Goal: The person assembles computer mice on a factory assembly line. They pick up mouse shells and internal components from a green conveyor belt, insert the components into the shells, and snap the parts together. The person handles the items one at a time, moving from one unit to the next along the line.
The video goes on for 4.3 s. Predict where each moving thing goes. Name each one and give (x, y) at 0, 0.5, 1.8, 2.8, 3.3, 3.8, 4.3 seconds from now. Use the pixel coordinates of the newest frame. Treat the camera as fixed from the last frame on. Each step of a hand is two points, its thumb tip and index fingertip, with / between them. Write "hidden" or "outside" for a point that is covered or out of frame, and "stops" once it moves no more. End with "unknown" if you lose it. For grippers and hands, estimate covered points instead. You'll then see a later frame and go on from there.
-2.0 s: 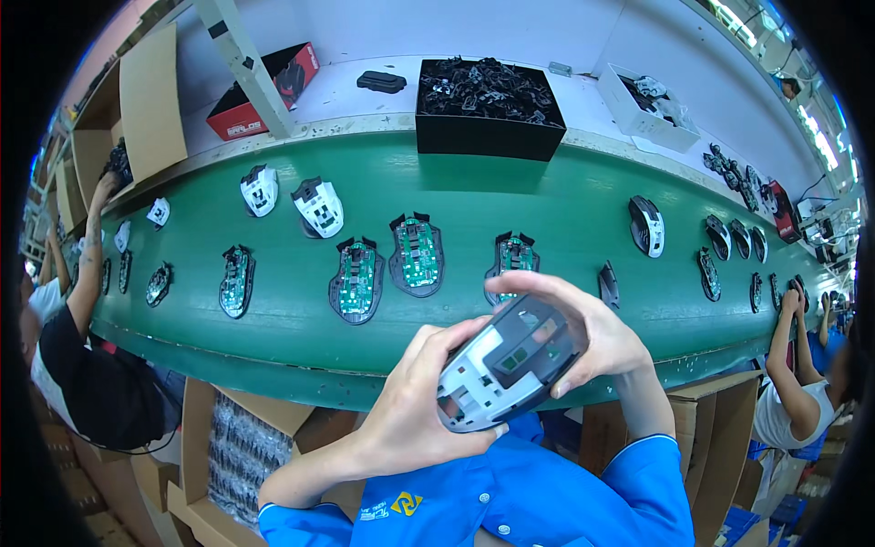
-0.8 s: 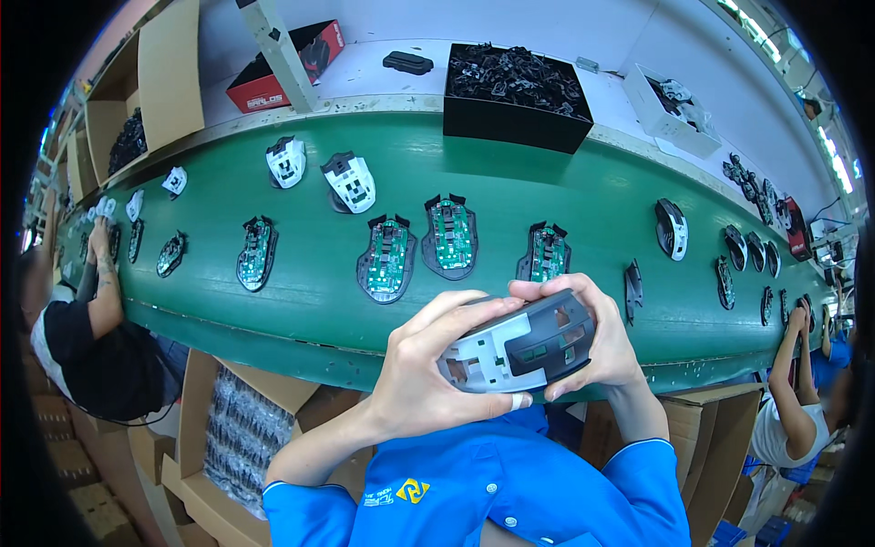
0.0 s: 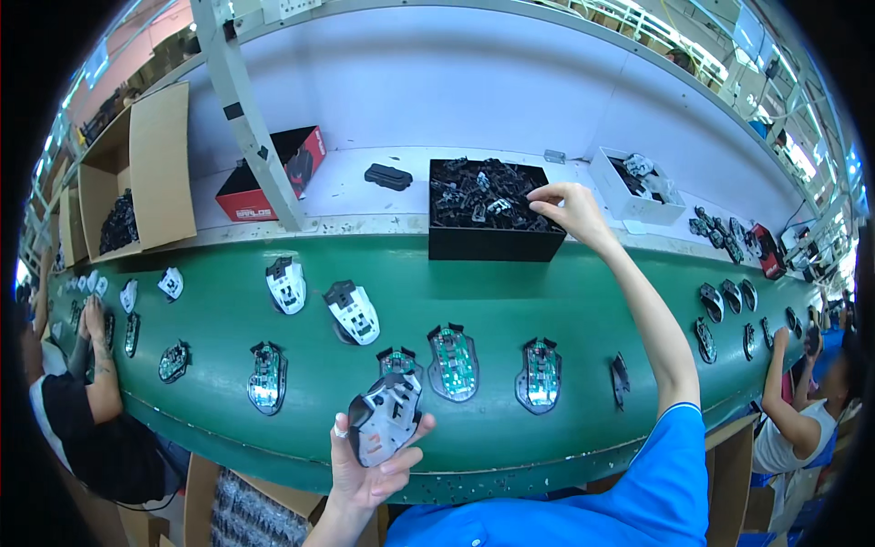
white and black mouse shell: (386, 417) (393, 400) (481, 458) (478, 425) (479, 416) (480, 415) (494, 413)
small black plastic insert: hidden (513, 177) (472, 457) (455, 430) (454, 420) hidden hidden
left hand: (327, 409)/(410, 394) (333, 388)/(398, 380) (462, 456)/(476, 428) (443, 433)/(440, 405) (441, 426)/(440, 402) (437, 428)/(439, 403) (445, 453)/(431, 395)
right hand: (535, 205)/(534, 197) (509, 174)/(506, 178) (516, 456)/(497, 453) (474, 467)/(477, 360) (461, 437)/(495, 363) (461, 437)/(469, 377) (462, 437)/(487, 374)

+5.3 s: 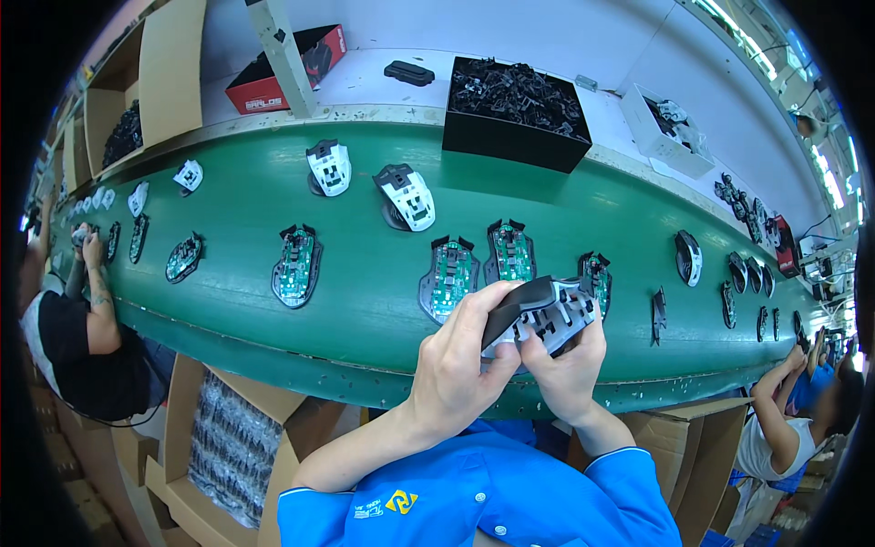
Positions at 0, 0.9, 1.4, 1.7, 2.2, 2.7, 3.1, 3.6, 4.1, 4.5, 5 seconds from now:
white and black mouse shell: (539, 315) (649, 233) stops
white and black mouse shell: (405, 197) (405, 197) (415, 188) (423, 174) (471, 300) (464, 313) (465, 317) (472, 334) (495, 351) (489, 360) (482, 355)
curved black side panel: (659, 316) (659, 316) (672, 285) (574, 286) (532, 329) (486, 344) (482, 350) (501, 364) (514, 385) (509, 398) (495, 399)
left hand: (504, 338)/(505, 283) (363, 224)/(334, 175) (405, 216)/(396, 164) (420, 205)/(399, 154) (470, 348)/(451, 267) (458, 392)/(438, 253) (461, 398)/(434, 261) (458, 403)/(443, 280) (477, 424)/(466, 303) (476, 430)/(463, 316) (474, 417)/(471, 314)
right hand: (515, 335)/(549, 288) (673, 280)/(687, 261) (656, 302)/(671, 283) (574, 276)/(553, 264) (557, 324)/(545, 309) (525, 331)/(514, 316) (524, 335)/(514, 319) (510, 363)/(541, 325) (544, 394)/(487, 264) (557, 395)/(496, 273) (517, 420)/(495, 291)

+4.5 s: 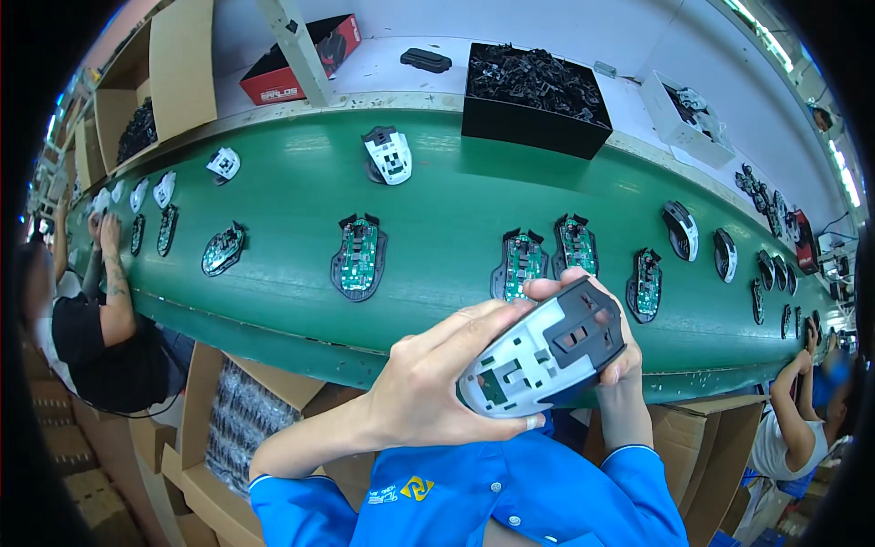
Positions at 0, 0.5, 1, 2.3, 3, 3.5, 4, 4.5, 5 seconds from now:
white and black mouse shell: (541, 350) (535, 346) (494, 325) (373, 266) (378, 264) (458, 361) (475, 370) (486, 358) (474, 358)
curved black side panel: (571, 387) (550, 387) (503, 366) hidden hidden hidden hidden hidden hidden
small black plastic insert: hidden hidden hidden hidden (537, 61) (471, 357) (487, 363) (498, 349) (489, 335)
left hand: (526, 419)/(520, 307) (524, 406)/(524, 305) (473, 364)/(484, 302) (335, 273)/(397, 266) (335, 260)/(408, 254) (453, 325)/(498, 357) (474, 367)/(502, 313) (486, 353)/(505, 295) (480, 336)/(494, 301)
right hand: (605, 384)/(546, 264) (566, 409)/(545, 282) (569, 381)/(541, 268) (494, 85)/(511, 85) (547, 55)/(541, 55) (531, 354)/(496, 352) (550, 379)/(506, 358) (549, 371)/(528, 350) (505, 371)/(509, 258)

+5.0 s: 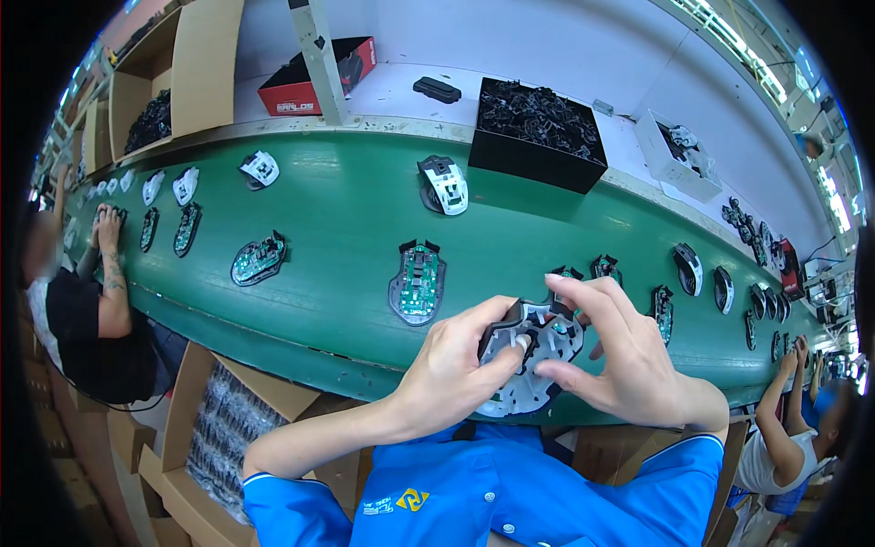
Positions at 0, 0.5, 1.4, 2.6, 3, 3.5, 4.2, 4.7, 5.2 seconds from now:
white and black mouse shell: (529, 356) (510, 324) (548, 318) (553, 323) (587, 210) (579, 235) stops
small black plastic insert: (529, 342) (512, 311) hidden hidden hidden hidden hidden hidden hidden
left hand: (518, 344)/(528, 315) (502, 318)/(508, 284) (513, 342)/(522, 264) (513, 347)/(522, 270) (403, 355)/(371, 267) (337, 331)/(316, 265) (440, 307)/(448, 268) (447, 300)/(452, 266) (503, 318)/(520, 273)
right hand: (543, 371)/(555, 277) (519, 371)/(565, 257) (534, 332)/(574, 276) (530, 344)/(558, 295) (596, 215)/(595, 201) (723, 264)/(735, 237) (625, 461)/(654, 448) (626, 429)/(648, 430) (664, 442)/(668, 445)

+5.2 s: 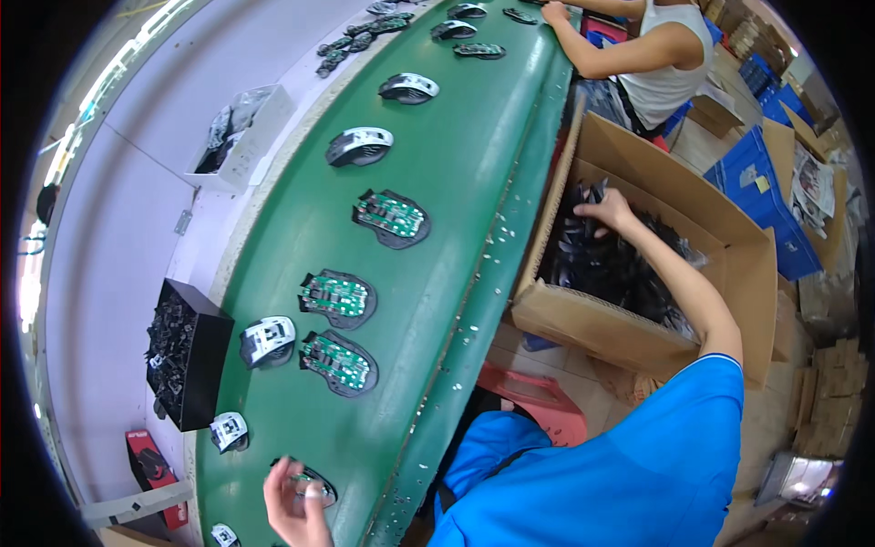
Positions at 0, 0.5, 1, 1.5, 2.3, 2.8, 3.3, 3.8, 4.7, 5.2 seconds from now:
white and black mouse shell: (268, 341) (268, 341) (268, 341) (268, 341) (268, 341) (275, 317) (265, 359) (239, 527) (219, 517) outside
bunch of curved black side panels: (591, 202) (640, 259) (644, 296) (614, 304) outside outside stops
large cardboard box of black panels: (640, 253) (640, 253) (623, 295) (622, 303) (536, 388) stops
left hand: (308, 485)/(275, 456) (582, 350)/(603, 326) (533, 434)/(557, 406) (524, 427)/(550, 393) outside outside (292, 539)/(257, 518) (275, 498)/(249, 490) (238, 515)/(209, 522) (276, 543)/outside
right hand: (577, 213)/(584, 204) (623, 258)/(631, 259) (629, 298)/(633, 293) (612, 290)/(604, 276) (299, 531)/(285, 498) (287, 311)/(244, 266) (244, 331)/(252, 320) (259, 438)/(243, 421) (261, 458)/(238, 453) (272, 528)/(204, 523)

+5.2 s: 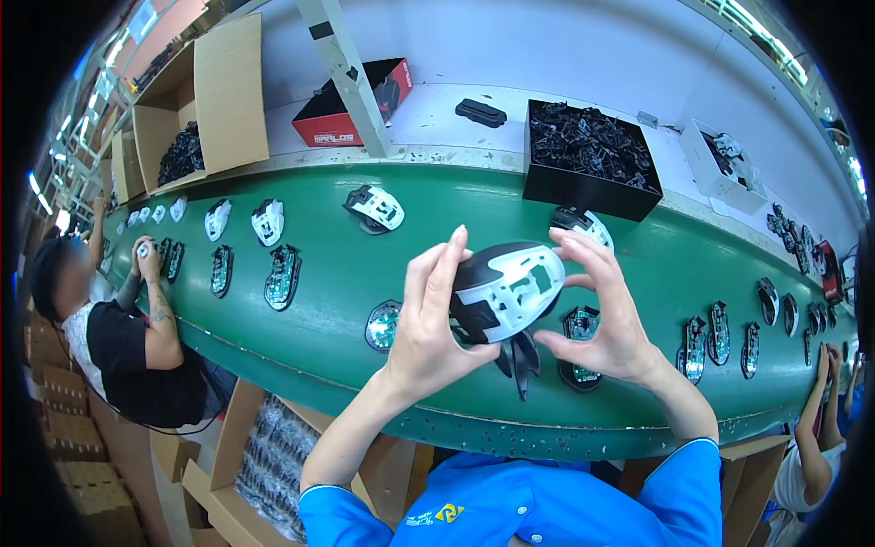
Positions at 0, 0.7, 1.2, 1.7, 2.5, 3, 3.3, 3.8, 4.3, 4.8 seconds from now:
white and black mouse shell: (506, 290) (694, 259) (695, 272) stops
white and black mouse shell: (585, 227) (585, 227) (560, 232) (493, 239) (512, 338) (531, 378) (529, 377) (536, 393) (568, 413) (551, 393)
curved black side panel: hidden hidden hidden (515, 314) (617, 333) (564, 412) (561, 412) (570, 418) (589, 445) (572, 422)
left hand: (487, 329)/(462, 228) (524, 276)/(530, 214) (574, 280)/(576, 270) (498, 267)/(472, 212) (522, 382)/(497, 306) (529, 451)/(502, 314) (528, 446)/(497, 310) (522, 451)/(509, 342) (545, 476)/(540, 368) (539, 456)/(524, 360)
right hand: (543, 333)/(561, 241) (686, 276)/(711, 259) (638, 328)/(648, 289) (500, 360)/(520, 330) (627, 310)/(603, 292) (583, 402)/(578, 381) (579, 404)/(575, 382) (583, 415)/(600, 376) (614, 462)/(556, 335) (600, 422)/(548, 319)

